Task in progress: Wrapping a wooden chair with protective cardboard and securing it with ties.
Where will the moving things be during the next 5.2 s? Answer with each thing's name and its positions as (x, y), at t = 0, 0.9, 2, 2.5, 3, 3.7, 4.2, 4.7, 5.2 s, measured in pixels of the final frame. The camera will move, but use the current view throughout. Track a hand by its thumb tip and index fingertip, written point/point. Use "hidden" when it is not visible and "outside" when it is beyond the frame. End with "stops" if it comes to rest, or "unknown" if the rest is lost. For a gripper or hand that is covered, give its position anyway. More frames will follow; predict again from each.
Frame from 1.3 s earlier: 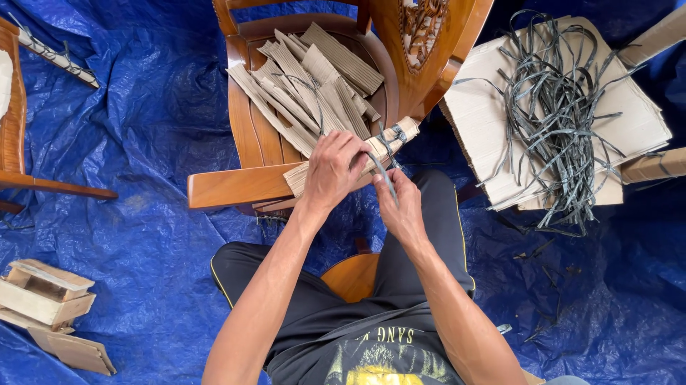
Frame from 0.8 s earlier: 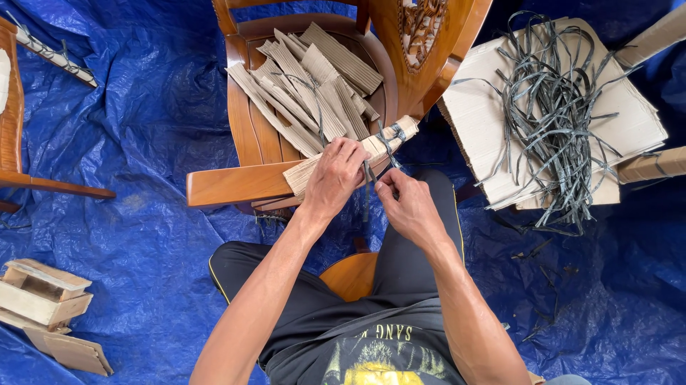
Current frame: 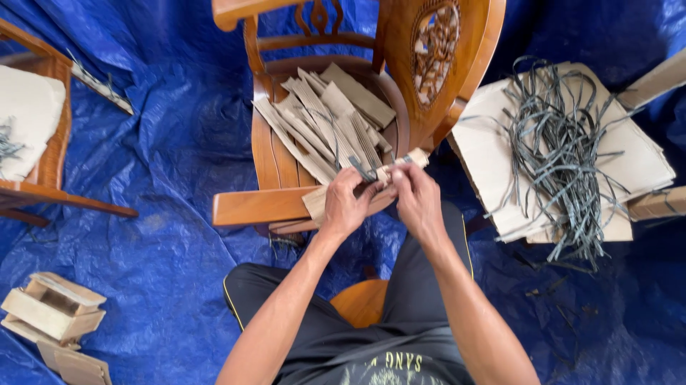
dark grey plastic tie strip: (364, 173) (378, 198) (399, 202) (402, 206) (390, 183) (407, 196) (391, 189) (395, 185) (387, 177)
left hand: (381, 184)/(373, 180) (388, 211)/(385, 203) (390, 188)/(382, 189) (392, 189)/(386, 186) (387, 172)/(380, 172) (395, 198)/(402, 186) (393, 191)/(389, 184) (383, 183)/(387, 173) (387, 186)/(380, 182)
right hand: (397, 172)/(390, 172) (389, 193)/(384, 183) (390, 196)/(399, 195) (391, 196)/(398, 196) (395, 202)/(399, 208) (402, 188)/(407, 190) (392, 194)/(395, 186) (397, 190)/(396, 187) (394, 180)/(394, 179)

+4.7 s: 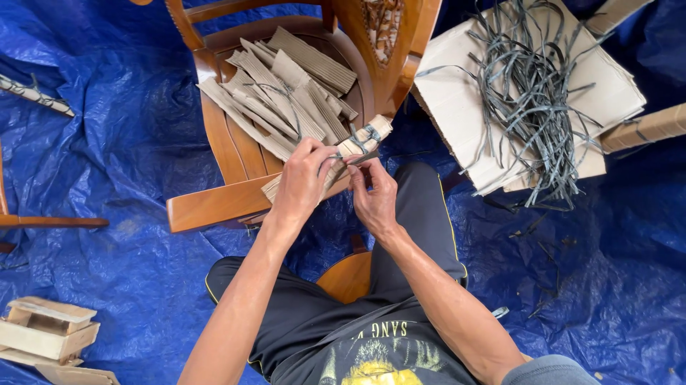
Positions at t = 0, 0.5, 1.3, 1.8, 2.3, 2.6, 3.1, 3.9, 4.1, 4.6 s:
dark grey plastic tie strip: (347, 160) (337, 153) (349, 151) (351, 160) (353, 158) (356, 169) (357, 169) (348, 174) stops
left hand: (333, 161)/(336, 149) (337, 164)/(328, 160) (346, 160)/(331, 160) (342, 163)/(354, 152) (343, 159)/(342, 146) (345, 162)/(345, 152) (343, 161)/(353, 156) (340, 153)/(336, 152) stops
right hand: (350, 166)/(349, 162) (347, 155)/(347, 153) (351, 153)/(348, 163) (349, 163)/(348, 160) (346, 159)/(356, 151) (343, 159)/(354, 153) (350, 161)/(357, 159) (351, 182)/(356, 185) (349, 188)/(353, 190) (351, 198)/(356, 203)

